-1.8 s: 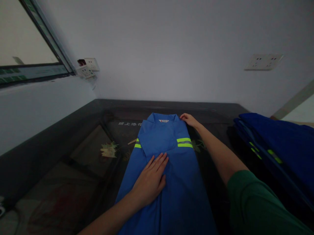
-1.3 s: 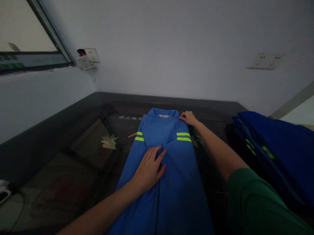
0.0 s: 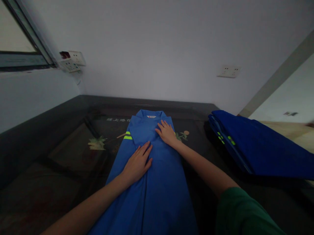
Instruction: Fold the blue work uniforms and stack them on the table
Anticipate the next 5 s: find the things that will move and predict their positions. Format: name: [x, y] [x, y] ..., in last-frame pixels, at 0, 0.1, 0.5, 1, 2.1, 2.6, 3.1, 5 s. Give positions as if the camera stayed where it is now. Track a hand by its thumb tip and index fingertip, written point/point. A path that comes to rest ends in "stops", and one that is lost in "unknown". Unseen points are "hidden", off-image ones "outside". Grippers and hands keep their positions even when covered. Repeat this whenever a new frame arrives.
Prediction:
light blue work shirt with reflective stripes: [149, 163] [149, 164] [149, 166] [148, 169] [148, 168] [149, 168] [149, 169] [150, 189]
left hand: [151, 158]/[153, 146] [151, 158]/[153, 146] [145, 153]/[149, 146] [147, 155]/[152, 155] [146, 156]/[152, 151] [145, 156]/[150, 152] [150, 156]/[153, 152] outside
right hand: [155, 131]/[156, 125] [151, 137]/[150, 131] [153, 139]/[151, 135] [152, 140]/[153, 140] [149, 140]/[153, 143] [148, 140]/[151, 141] [149, 139]/[151, 139] outside

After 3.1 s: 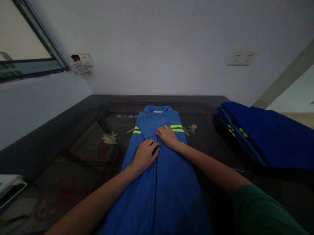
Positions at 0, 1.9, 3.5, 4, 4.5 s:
light blue work shirt with reflective stripes: [158, 161] [160, 178] hidden outside [175, 166]
left hand: [158, 149]/[161, 145] outside unknown
right hand: [157, 133]/[158, 133] outside unknown

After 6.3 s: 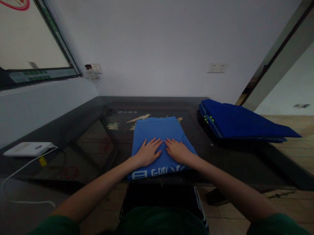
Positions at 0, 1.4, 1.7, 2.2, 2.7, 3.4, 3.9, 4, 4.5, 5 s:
light blue work shirt with reflective stripes: [160, 144] [160, 147] [161, 146] [161, 150] [162, 148] [162, 149] [160, 151] [160, 152] [184, 130] [266, 84]
left hand: [162, 150]/[163, 140] [128, 175]/[126, 162] [132, 173]/[131, 161] [129, 176]/[130, 170] [159, 168]/[162, 157] [128, 136]/[131, 135] [141, 129]/[141, 130] [141, 128]/[142, 127] [161, 107]/[161, 104] [222, 65]/[226, 54]
right hand: [166, 146]/[164, 140] [203, 165]/[202, 158] [198, 164]/[198, 157] [200, 167]/[198, 164] [171, 166]/[166, 155] [199, 153]/[195, 148] [188, 150]/[187, 140] [188, 150]/[186, 139] [214, 129]/[208, 122] [310, 81]/[304, 74]

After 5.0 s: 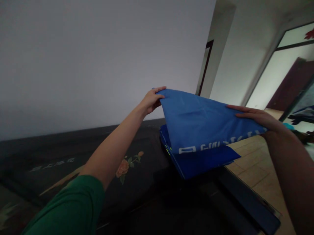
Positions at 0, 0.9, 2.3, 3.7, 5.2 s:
light blue work shirt with reflective stripes: [206, 123] [197, 149] [192, 145] [193, 147] [193, 147]
left hand: [165, 100]/[166, 89] [169, 135]/[168, 129] [179, 179]/[182, 174] outside outside
right hand: [233, 115]/[226, 108] [222, 148]/[220, 145] [208, 146]/[206, 141] outside [258, 209]/[266, 212]

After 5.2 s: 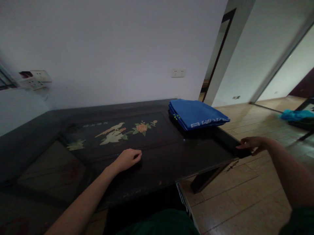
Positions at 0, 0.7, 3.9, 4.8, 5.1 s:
left hand: [140, 155]/[137, 161] [141, 155]/[137, 161] [141, 155]/[138, 161] [135, 151]/[136, 154] [136, 151]/[138, 152]
right hand: [237, 146]/[241, 146] [237, 146]/[240, 148] [235, 133]/[232, 134] [140, 152]/[140, 153] [141, 148]/[144, 150]

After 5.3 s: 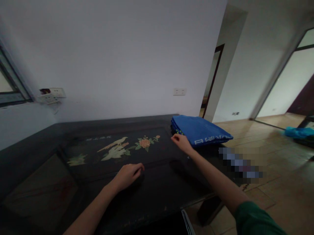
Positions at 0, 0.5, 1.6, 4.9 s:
light blue work shirt with reflective stripes: [199, 129] [196, 129] [161, 161] [141, 186]
left hand: [139, 170]/[143, 171] [141, 172]/[144, 174] [141, 146]/[142, 151] unknown
right hand: [172, 138]/[173, 140] [208, 131]/[209, 132] [168, 84]/[173, 94] [148, 109]/[144, 104]

